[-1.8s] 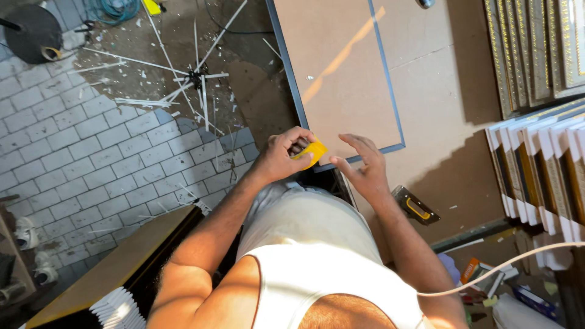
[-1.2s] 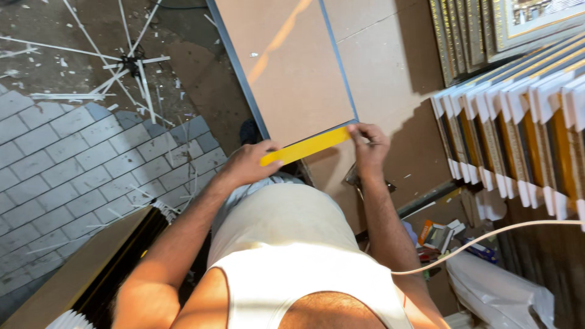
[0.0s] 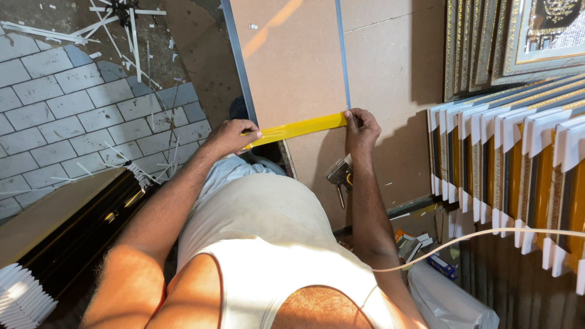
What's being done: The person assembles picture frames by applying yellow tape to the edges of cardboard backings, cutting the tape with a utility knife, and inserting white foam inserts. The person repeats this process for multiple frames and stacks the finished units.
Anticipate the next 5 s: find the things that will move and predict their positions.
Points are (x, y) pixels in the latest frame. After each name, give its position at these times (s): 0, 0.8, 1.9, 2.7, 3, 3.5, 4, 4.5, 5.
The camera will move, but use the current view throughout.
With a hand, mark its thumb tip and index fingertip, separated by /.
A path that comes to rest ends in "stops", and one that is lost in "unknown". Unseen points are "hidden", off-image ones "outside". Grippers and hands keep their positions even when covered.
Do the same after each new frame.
roll of yellow tape: (243, 143) (240, 145) (241, 143) (245, 138) (249, 137) (240, 127) (262, 101) (253, 108) (250, 112)
black utility knife: outside outside outside (298, 128) (267, 145) (304, 88) (318, 75) stops
left hand: (261, 135)/(257, 136) (260, 132)/(256, 135) (258, 137)/(254, 139) (263, 133)/(257, 133) (260, 129)/(259, 129) (253, 122)/(248, 112) (285, 133)/(281, 111) (263, 135)/(270, 120) (258, 134)/(268, 118)
right hand: (346, 110)/(350, 111) (341, 115)/(354, 102) outside (299, 134)/(305, 116) (270, 154)/(272, 130) (303, 96)/(309, 76) (291, 131)/(283, 118) (333, 121)/(331, 106) (347, 117)/(338, 105)

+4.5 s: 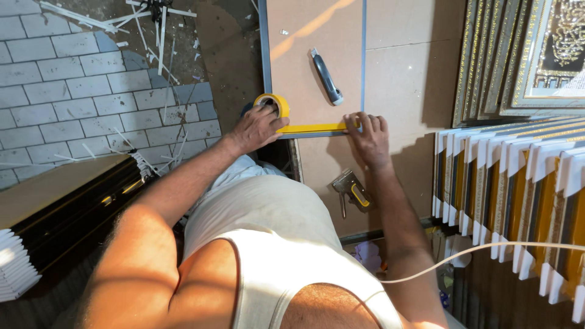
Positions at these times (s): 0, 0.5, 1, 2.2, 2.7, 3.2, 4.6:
roll of yellow tape: (271, 108) (269, 111) (301, 128) outside outside outside outside
left hand: (277, 135)/(286, 120) (272, 133)/(285, 118) (307, 142)/(317, 124) outside outside outside outside
right hand: (346, 130)/(346, 115) (359, 127)/(353, 115) (316, 164)/(312, 148) (298, 171)/(299, 173) (309, 158)/(310, 162) (306, 160)/(309, 164) (311, 140)/(335, 159)

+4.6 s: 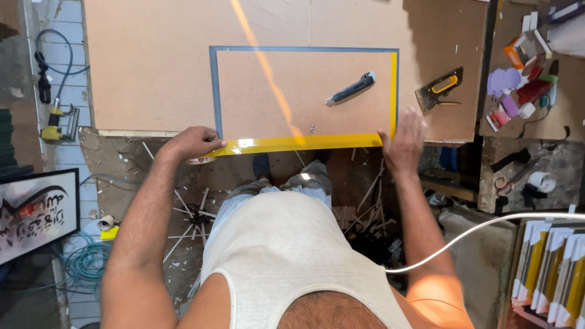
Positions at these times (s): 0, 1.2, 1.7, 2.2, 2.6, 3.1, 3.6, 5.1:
roll of yellow tape: (201, 156) (209, 155) (189, 163) (211, 122) (215, 125) (213, 126) (212, 127) (247, 54)
black utility knife: (352, 88) (245, 158) (288, 89) stops
left hand: (226, 144)/(212, 149) (220, 144)/(220, 141) (197, 157)/(188, 144) (234, 150)/(229, 132) (230, 148)/(230, 138) (230, 148)/(230, 135) (229, 149)/(228, 130) (258, 56)/(259, 54)
right hand: (380, 128)/(407, 109) (251, 166)/(244, 150) (258, 143)/(248, 131) (297, 144)/(289, 133) (386, 139)/(381, 125) (250, 148)/(238, 134) (393, 136)/(383, 125) (396, 49)/(399, 52)

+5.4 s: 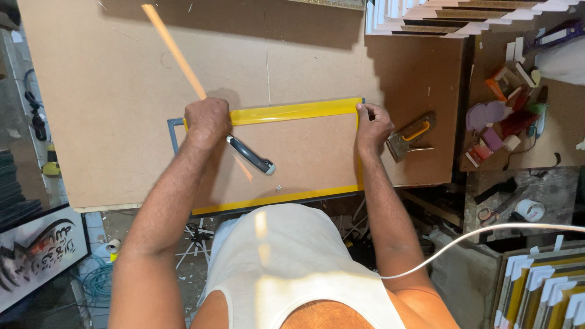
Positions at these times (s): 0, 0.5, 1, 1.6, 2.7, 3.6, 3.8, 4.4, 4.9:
roll of yellow tape: (201, 121) (202, 118) (215, 115) (166, 124) (167, 124) (171, 124) (168, 124) (133, 110) (162, 123)
black utility knife: (250, 155) (250, 155) (250, 155) (250, 155) (250, 155) (188, 145) (184, 149) (216, 159) (219, 161)
left hand: (221, 125)/(219, 117) (223, 120)/(221, 115) (228, 121)/(230, 107) (178, 129)/(180, 121) (174, 131)/(179, 123) (172, 129)/(178, 122) (171, 131)/(178, 124) (131, 110)/(129, 99) (186, 138)/(170, 122)
right hand: (360, 105)/(364, 106) (269, 149)/(288, 110) (309, 132)/(354, 97) (309, 131)/(354, 98) (147, 166)/(188, 122) (180, 151)/(191, 145) (177, 157)/(190, 153) (211, 172)/(223, 166) (188, 144)/(185, 126)

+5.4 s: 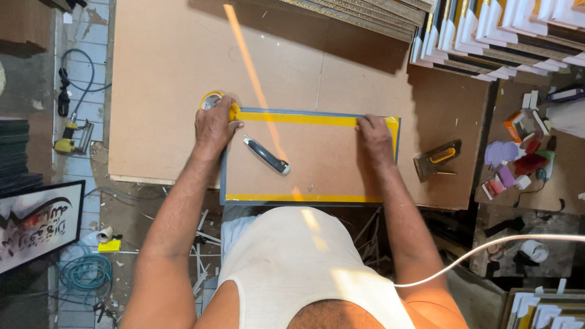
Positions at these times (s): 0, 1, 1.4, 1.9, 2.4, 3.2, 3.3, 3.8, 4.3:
roll of yellow tape: (218, 104) (218, 106) (209, 116) (218, 228) (217, 224) (222, 215) stops
left hand: (242, 126)/(232, 104) (244, 123)/(226, 98) (242, 120)/(228, 101) (242, 205)/(236, 194) (243, 206)/(222, 191) (237, 194)/(238, 195) stops
right hand: (357, 128)/(358, 119) (343, 120)/(347, 118) (364, 129)/(366, 128) (246, 200)/(243, 188) (240, 185)/(243, 183) (234, 108)/(239, 106) (233, 109)/(239, 106) (234, 108)/(238, 94) (235, 185)/(225, 151)

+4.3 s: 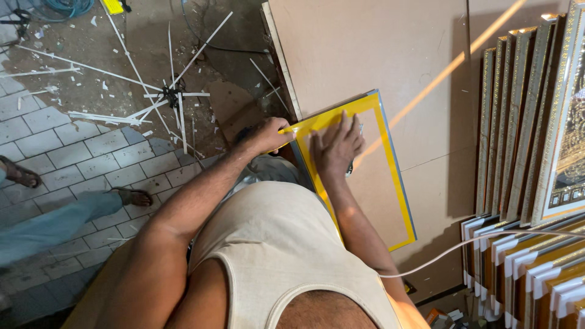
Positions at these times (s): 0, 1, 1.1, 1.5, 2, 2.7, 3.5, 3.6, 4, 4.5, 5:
picture frame with brown backing board: (356, 178) (356, 178) (356, 178) (356, 178) (356, 178) (356, 178) (356, 178) (356, 178) (357, 182) (383, 205) (447, 251)
roll of yellow tape: (281, 134) (282, 134) (282, 132) (270, 118) (281, 122) (286, 112) (325, 40) (328, 46) stops
black utility knife: (350, 163) (302, 154) (308, 161) (339, 162) (352, 165) (357, 167) (458, 242) stops
left hand: (295, 135)/(288, 136) (292, 136)/(289, 133) (289, 134)/(287, 129) (285, 128)/(276, 107) (300, 132)/(292, 116) (300, 119)/(297, 106) (342, 112)/(369, 81) (335, 169)/(368, 145) (321, 205)/(354, 208) (373, 220)/(398, 228) (443, 311)/(459, 314)
right hand: (311, 134)/(346, 113) (301, 163)/(302, 141) (306, 168)/(307, 147) (336, 157)/(340, 141) (359, 108)/(357, 103) (328, 158)/(338, 134) (350, 275)/(365, 285) (360, 293)/(371, 304) outside (416, 318)/(420, 326) outside

